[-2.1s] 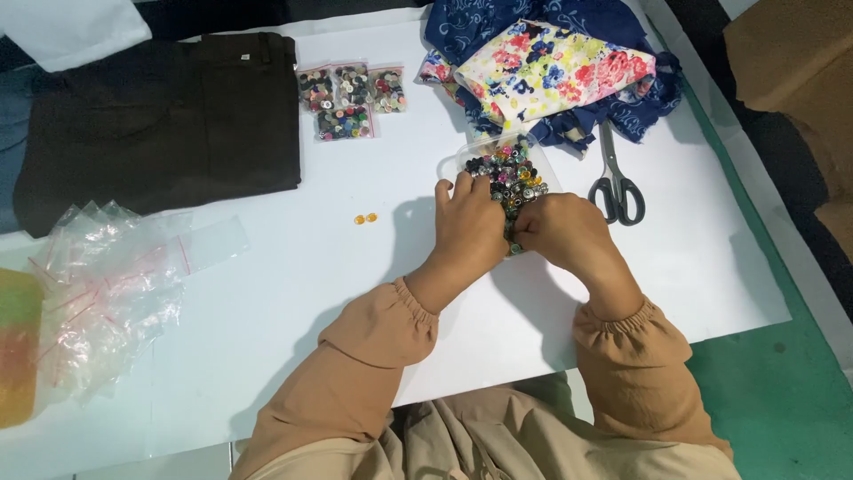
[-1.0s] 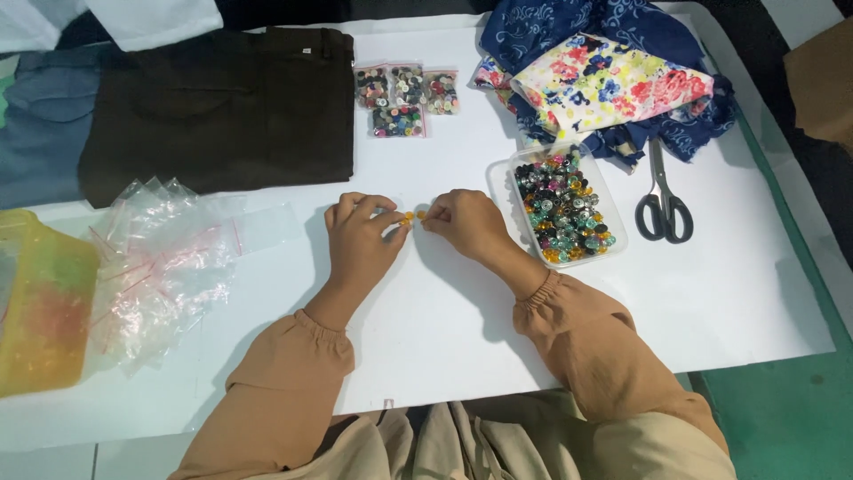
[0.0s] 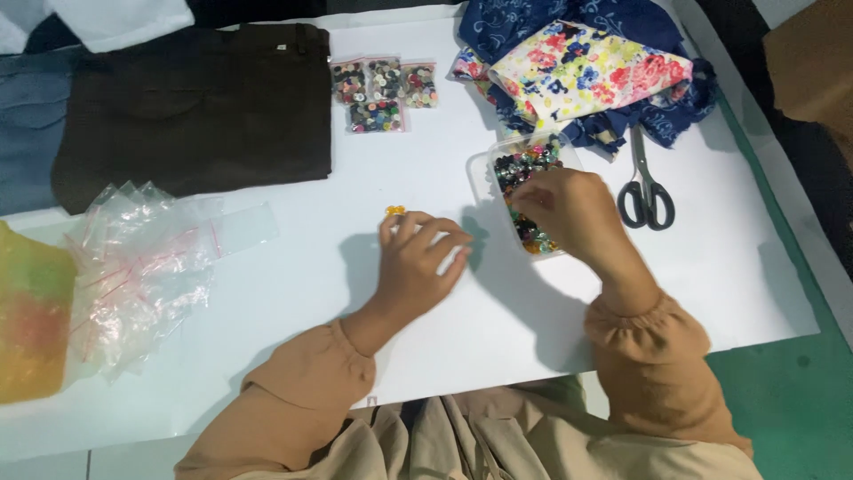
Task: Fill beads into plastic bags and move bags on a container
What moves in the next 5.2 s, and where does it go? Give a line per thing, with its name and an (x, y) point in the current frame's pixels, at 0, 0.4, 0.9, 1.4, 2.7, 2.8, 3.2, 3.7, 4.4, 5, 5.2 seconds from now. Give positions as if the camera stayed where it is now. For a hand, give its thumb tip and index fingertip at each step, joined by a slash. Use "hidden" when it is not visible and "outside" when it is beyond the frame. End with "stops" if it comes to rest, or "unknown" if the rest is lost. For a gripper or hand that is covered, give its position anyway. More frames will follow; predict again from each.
amber bead: hidden hidden hidden hidden hidden hidden (506, 226) (375, 231) (383, 229) (390, 228) (390, 228)
left hand: (460, 249)/(467, 244) (524, 242)/(521, 243) (529, 240)/(524, 233) (523, 232)/(529, 239) (539, 247)/(537, 244) (539, 246)/(535, 245) (502, 227)/(499, 220) (372, 234)/(369, 228) (384, 219)/(386, 205) (541, 245)/(545, 246) (547, 241)/(548, 240)
right hand: (518, 206)/(515, 198) (543, 236)/(542, 231) (539, 248)/(545, 239) (565, 240)/(560, 225) (561, 236)/(561, 223) (561, 236)/(561, 221) (544, 223)/(542, 213) (425, 227)/(421, 227) (490, 197)/(486, 182) (596, 220)/(586, 215) (610, 222)/(600, 218)

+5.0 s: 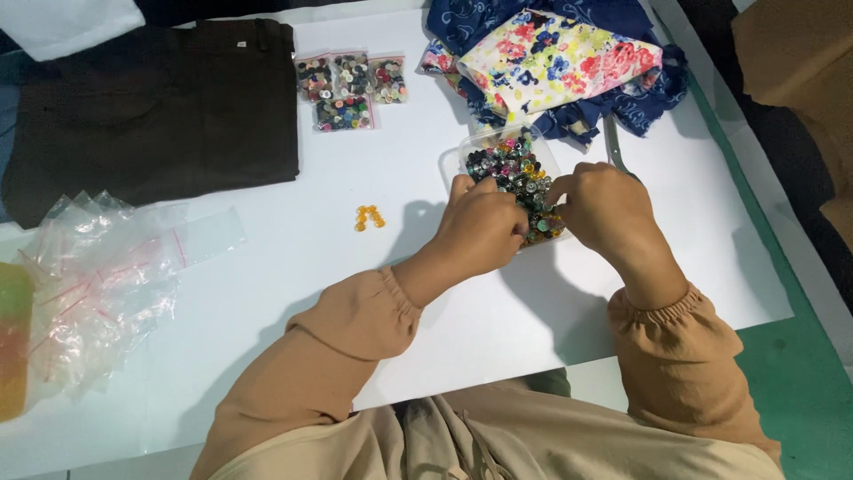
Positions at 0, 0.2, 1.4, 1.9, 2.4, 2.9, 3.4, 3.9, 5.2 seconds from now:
left hand: (513, 237)/(516, 238) (519, 233)/(521, 231) (530, 213)/(544, 208) (537, 217)/(539, 210) (510, 199)/(507, 195) (344, 238)/(344, 233) (349, 239)/(349, 236) (327, 240)/(326, 232) (185, 271)/(173, 243)
right hand: (566, 210)/(557, 205) (581, 211)/(571, 208) (568, 221)/(561, 213) (560, 219)/(555, 208) (535, 200)/(535, 187) (393, 225)/(385, 216) (386, 230)/(382, 224) (351, 233)/(345, 227) (206, 247)/(209, 245)

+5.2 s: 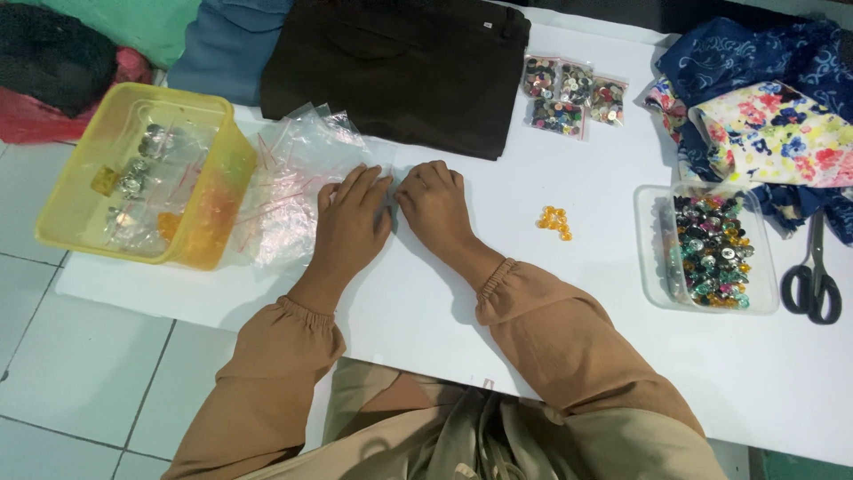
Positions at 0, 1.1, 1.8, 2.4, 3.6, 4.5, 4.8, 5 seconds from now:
small clear zip bag: (393, 191) (533, 195) (518, 195) (538, 203) (534, 202) (519, 206) stops
left hand: (387, 208)/(389, 180) (534, 180)/(529, 168) (527, 192)/(512, 187) (559, 236)/(555, 171) (543, 213)/(546, 184) (541, 219)/(538, 160) (537, 217)/(537, 161) (542, 211)/(533, 156)
right hand: (401, 193)/(403, 193) (556, 168)/(543, 177) (533, 196)/(529, 190) (561, 200)/(549, 191) (559, 211)/(550, 203) (547, 194)/(550, 176) (551, 193)/(556, 175) (563, 198)/(558, 184)

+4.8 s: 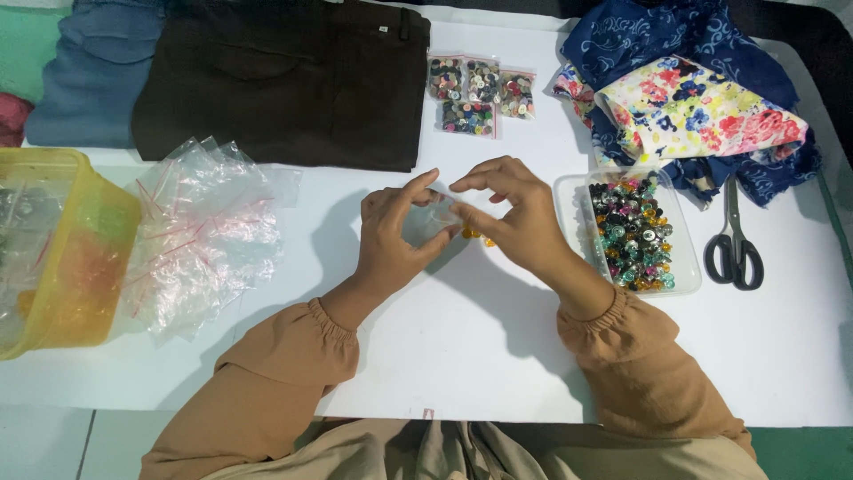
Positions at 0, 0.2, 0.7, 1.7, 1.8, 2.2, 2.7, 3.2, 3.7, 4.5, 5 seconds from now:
amber bead: hidden (488, 233) (488, 233) (488, 233) (488, 233) (488, 233) (488, 233) (488, 233) (488, 233) (483, 197) (452, 203)
right hand: (454, 206)/(456, 186) (474, 206)/(466, 192) (468, 234)/(465, 221) (454, 215)/(445, 196) (451, 215)/(444, 197) (488, 216)/(482, 198) (473, 229)/(468, 223) (456, 204)/(450, 188) (491, 205)/(485, 196) (481, 208)/(481, 190) (449, 210)/(452, 196)

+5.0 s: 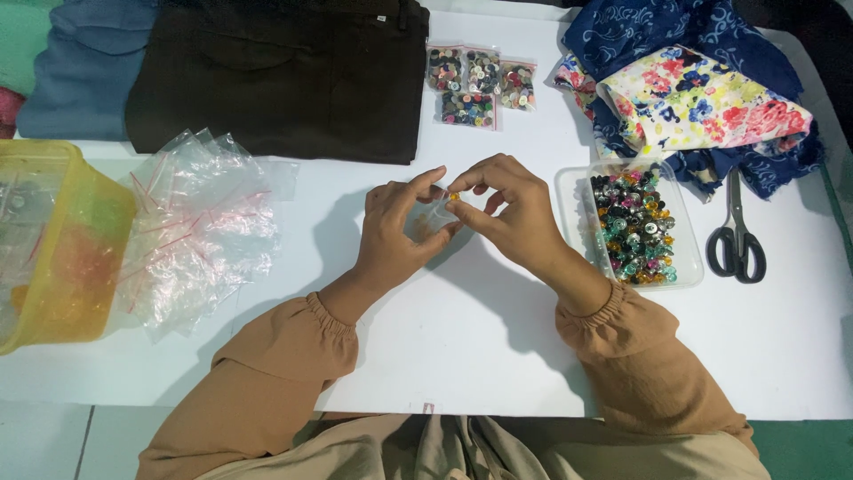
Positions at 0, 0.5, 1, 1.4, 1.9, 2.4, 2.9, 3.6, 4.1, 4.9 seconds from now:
small clear zip bag: (431, 217) (435, 211) (421, 207) (337, 222) (28, 266) outside outside hidden hidden hidden
left hand: (453, 225)/(440, 168) (432, 211)/(435, 168) (414, 188)/(415, 150) (330, 208)/(319, 177) outside outside outside (247, 244)/(256, 231) (560, 237)/(570, 223) (601, 219)/(605, 207)
right hand: (450, 204)/(453, 189) (470, 212)/(455, 200) (439, 196)/(436, 185) (345, 202)/(340, 157) (53, 255)/(11, 197) outside (31, 300)/(25, 300) (298, 248)/(290, 246) (607, 207)/(606, 196) (631, 223)/(631, 210)

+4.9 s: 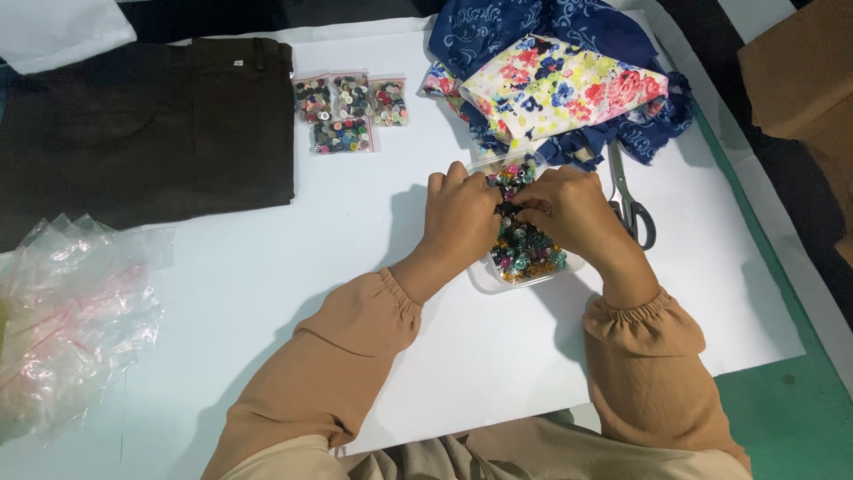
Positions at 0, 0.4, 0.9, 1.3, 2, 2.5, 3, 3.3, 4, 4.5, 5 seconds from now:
black bead: hidden (500, 206) (393, 241) (362, 248) (366, 250) (366, 250) (366, 250) (366, 250) hidden hidden hidden
black bead: hidden hidden hidden hidden hidden hidden hidden hidden (389, 271) (381, 254) (380, 255)
left hand: (492, 216)/(494, 204) (495, 211)/(498, 199) (386, 251)/(391, 241) (359, 259)/(358, 248) (366, 258)/(359, 234) (488, 226)/(490, 216) (497, 216)/(500, 208) (499, 212)/(504, 204) (361, 252)/(364, 242) (356, 266)/(354, 256) (359, 266)/(354, 253)
right hand: (519, 215)/(515, 202) (518, 203)/(509, 190) (419, 245)/(422, 261) (378, 253)/(372, 246) (387, 252)/(371, 236) (526, 197)/(519, 188) (517, 213)/(516, 200) (517, 211)/(514, 198) (397, 274)/(389, 264) (383, 261)/(385, 249) (385, 262)/(385, 249)

